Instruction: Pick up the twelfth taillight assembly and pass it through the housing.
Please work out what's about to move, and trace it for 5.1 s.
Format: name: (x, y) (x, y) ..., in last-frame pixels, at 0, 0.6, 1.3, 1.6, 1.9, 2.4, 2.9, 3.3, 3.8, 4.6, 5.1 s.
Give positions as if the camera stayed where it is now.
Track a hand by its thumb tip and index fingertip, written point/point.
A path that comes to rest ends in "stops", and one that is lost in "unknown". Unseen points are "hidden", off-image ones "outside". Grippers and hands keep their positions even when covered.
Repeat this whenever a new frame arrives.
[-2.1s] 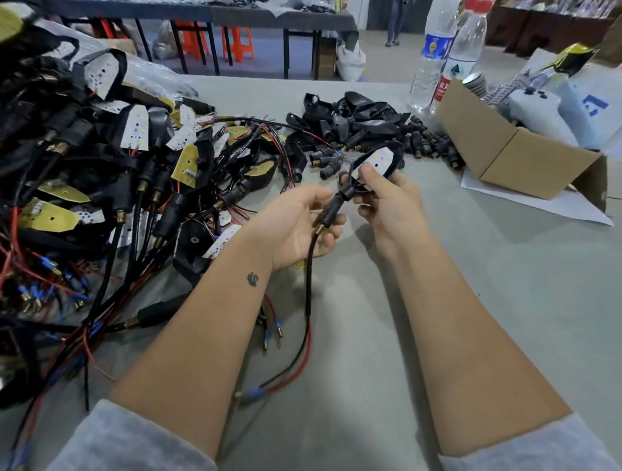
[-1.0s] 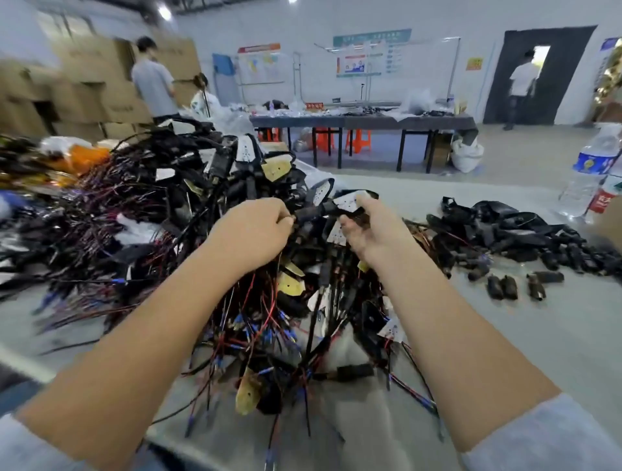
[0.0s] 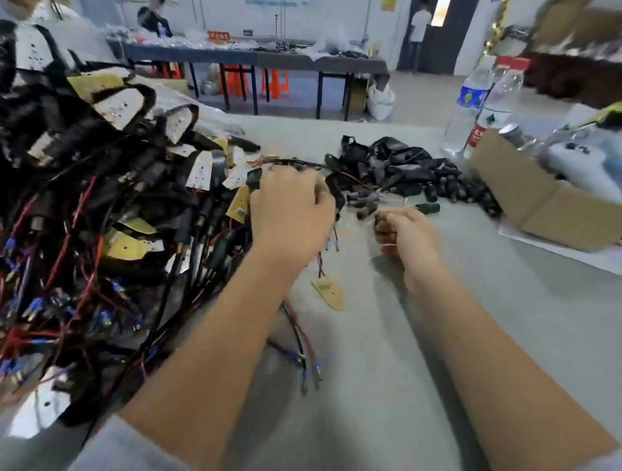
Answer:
black taillight housing: hidden (337, 187) (301, 198) (294, 206) (303, 206) (322, 208) (345, 213) (354, 206) (387, 202) (409, 202) (449, 208)
left hand: (317, 187)/(322, 190) (332, 234)/(331, 225) (324, 193)/(308, 199) (292, 211)/(299, 203) (299, 211)/(310, 204) (311, 194)/(334, 210) (332, 210)/(347, 222) (337, 214)/(358, 201) (353, 219)/(369, 215) (378, 249)/(400, 249) (384, 278)/(405, 289)
right hand: (387, 221)/(380, 216) (348, 206)/(332, 194) (326, 226)/(321, 223) (334, 211)/(335, 207) (334, 215)/(331, 222) (440, 165)/(436, 161) (384, 203)/(384, 207) (383, 214)/(381, 217) (375, 219)/(375, 225) (449, 193)/(392, 181) (462, 184)/(437, 171)

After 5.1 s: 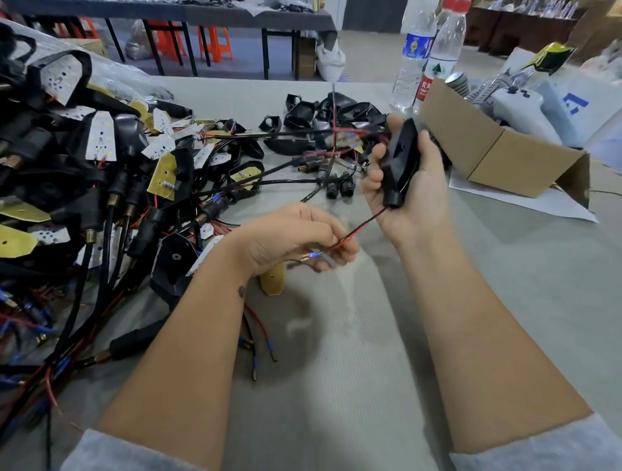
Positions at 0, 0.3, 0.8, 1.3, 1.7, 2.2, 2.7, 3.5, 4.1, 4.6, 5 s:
black taillight housing: (400, 163) (354, 205) (361, 180) (391, 172) (391, 179) (368, 171) (369, 190) (352, 170) (344, 190) (351, 171) (369, 172)
white and yellow LED board with cable: hidden (250, 135) (349, 104) (428, 137) (404, 165) (379, 159) (377, 184) (360, 174) (353, 177) (360, 173) (364, 175)
left hand: (336, 244)/(359, 253) (287, 192)/(299, 176) (287, 181)/(277, 158) (341, 223)/(344, 224) (297, 213)/(291, 192) (349, 198)/(355, 214) (352, 204)/(337, 228) (342, 192)/(335, 209) (333, 197)/(323, 218) (333, 189)/(328, 197) (341, 188)/(343, 195)
right hand: (411, 133)/(385, 120) (345, 174)/(325, 197) (364, 146)/(334, 143) (410, 150)/(386, 148) (413, 161)/(391, 159) (385, 149)/(370, 148) (384, 160)/(384, 162) (366, 166)/(370, 147) (372, 189)/(359, 158) (365, 167)/(368, 167) (368, 167)/(396, 148)

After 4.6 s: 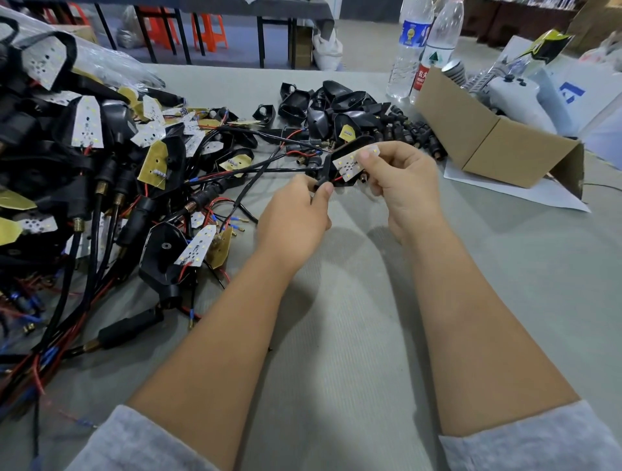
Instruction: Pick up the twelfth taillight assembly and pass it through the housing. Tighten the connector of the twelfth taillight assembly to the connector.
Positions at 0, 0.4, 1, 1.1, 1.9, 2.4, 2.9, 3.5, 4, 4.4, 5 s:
black taillight housing: (345, 159) (363, 160) (398, 163) (422, 155) (366, 266) (307, 306) (304, 341) (319, 391) (322, 412) (324, 417) (323, 417)
white and yellow LED board with cable: (354, 162) (358, 164) (394, 160) (426, 151) (363, 266) (308, 309) (285, 346) (302, 394) (304, 427) (306, 436) (305, 435)
black connector stem with brass thread: hidden hidden hidden (335, 175) (335, 175) (335, 175) (335, 175) (335, 175) (325, 175) (339, 189) (347, 161)
left hand: (326, 178)/(322, 186) (334, 177)/(337, 184) (330, 169)/(331, 157) (313, 163)/(324, 171) (300, 163)/(310, 176) (320, 165)/(340, 194) (318, 172)/(337, 192) (273, 174)/(291, 166) (293, 170)/(301, 169) (304, 178)/(306, 185) (321, 176)/(321, 181)
right hand: (359, 156)/(362, 155) (362, 156)/(390, 136) (396, 157)/(403, 157) (426, 154)/(431, 158) (357, 269)/(346, 253) (318, 203)/(336, 230) (324, 169)/(325, 182) (327, 184)/(322, 195) (336, 178)/(335, 189) (337, 193)/(346, 180) (354, 151)/(345, 158)

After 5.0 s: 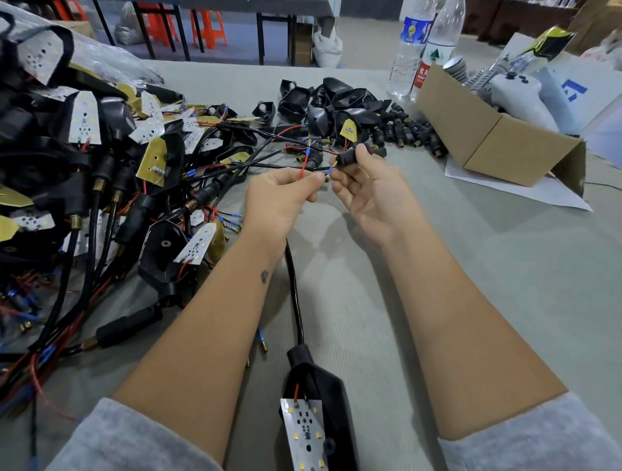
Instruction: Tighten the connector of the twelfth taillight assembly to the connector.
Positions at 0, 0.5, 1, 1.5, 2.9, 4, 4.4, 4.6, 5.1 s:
white and yellow LED board with cable: (304, 434) (304, 436) (302, 437) (301, 439) (301, 414) (304, 439) (303, 422) stops
black connector stem with brass thread: (348, 157) (348, 161) (316, 176) (315, 179) (354, 169) (341, 171) (336, 171) (343, 169) (359, 165)
left hand: (321, 173)/(322, 179) (327, 178)/(324, 187) (284, 169)/(286, 172) (286, 168)/(296, 168) (313, 172)/(316, 179) (312, 166)/(322, 181) (309, 173)/(319, 179) (312, 172)/(321, 179) (337, 184)/(337, 184)
right hand: (355, 148)/(346, 155) (352, 146)/(352, 156) (317, 167)/(320, 167) (328, 156)/(306, 167) (374, 154)/(352, 159) (357, 146)/(335, 158) (331, 156)/(332, 159) (327, 164)/(335, 161) (339, 153)/(354, 164)

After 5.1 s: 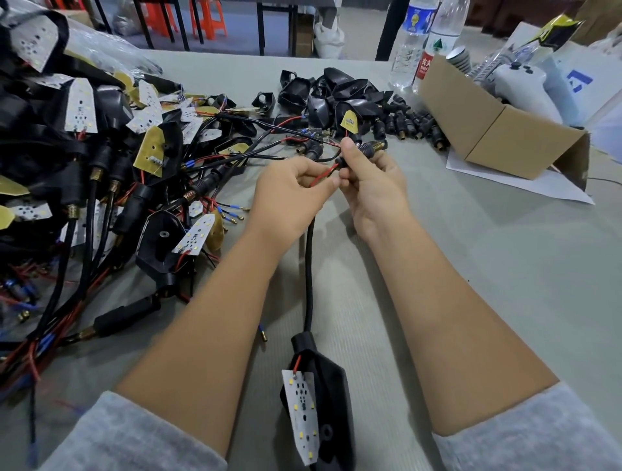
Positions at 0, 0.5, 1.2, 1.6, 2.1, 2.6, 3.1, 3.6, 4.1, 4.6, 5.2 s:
black taillight housing: (324, 406) (323, 403) (318, 371) (302, 361) (292, 336) (288, 330) (286, 331) (286, 332) (282, 324) (271, 266) (290, 229)
white and yellow LED board with cable: (301, 415) (301, 414) (309, 366) (293, 358) (279, 334) (271, 331) (269, 331) (276, 335) (272, 323) (273, 254) (284, 221)
black connector stem with brass thread: (360, 153) (339, 154) (327, 162) (347, 162) (350, 161) (345, 164) (340, 167) (327, 169) (326, 189) (317, 210) (284, 167)
left hand: (337, 175)/(338, 175) (316, 172)/(321, 179) (297, 173)/(306, 168) (310, 180)/(319, 172) (314, 185)/(323, 182) (315, 181)/(323, 182) (315, 175)/(301, 169) (315, 161)/(323, 173) (327, 172)/(338, 185) (323, 193)/(328, 203) (282, 151)/(289, 158)
right hand: (340, 144)/(355, 155) (322, 154)/(329, 150) (349, 137)/(323, 148) (365, 139)/(347, 146) (378, 137)/(349, 149) (368, 132)/(341, 154) (353, 136)/(335, 154) (339, 139)/(310, 159) (373, 135)/(355, 158) (433, 148)/(408, 158) (285, 180)/(295, 195)

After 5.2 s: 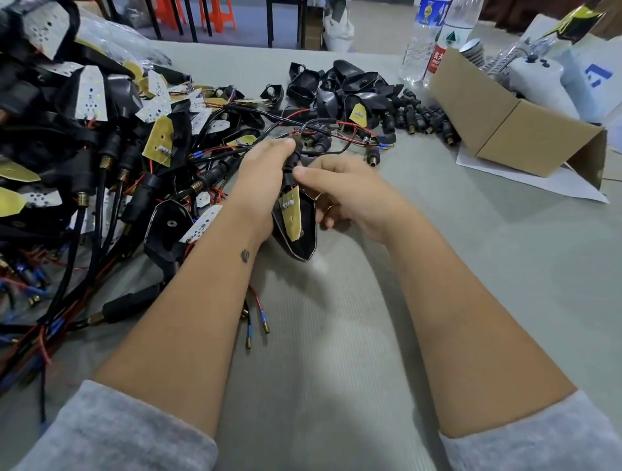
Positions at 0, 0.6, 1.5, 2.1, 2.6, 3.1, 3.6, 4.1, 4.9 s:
black taillight housing: (296, 221) (294, 209) (275, 190) (290, 190) (281, 216) (255, 173) (242, 156) (202, 141) outside
white and yellow LED board with cable: (291, 214) (301, 183) (288, 197) (286, 190) (283, 218) (258, 165) (240, 152) (210, 137) outside
black connector stem with brass thread: (292, 159) (280, 144) (252, 155) (262, 134) (327, 159) (327, 131) (316, 138) (286, 152) outside
left hand: (291, 143)/(297, 150) (280, 145)/(284, 142) (252, 145)/(262, 150) (271, 139)/(279, 134) (316, 164)/(340, 153) (254, 128)/(285, 152) (226, 139)/(227, 131) (205, 123)/(195, 126) outside
right hand: (293, 172)/(303, 187) (308, 189)/(311, 189) (291, 198)/(274, 188) (294, 194)/(292, 182) (355, 165)/(332, 113) (355, 136)/(347, 123) (347, 144)/(338, 133) (310, 159)/(308, 159) outside

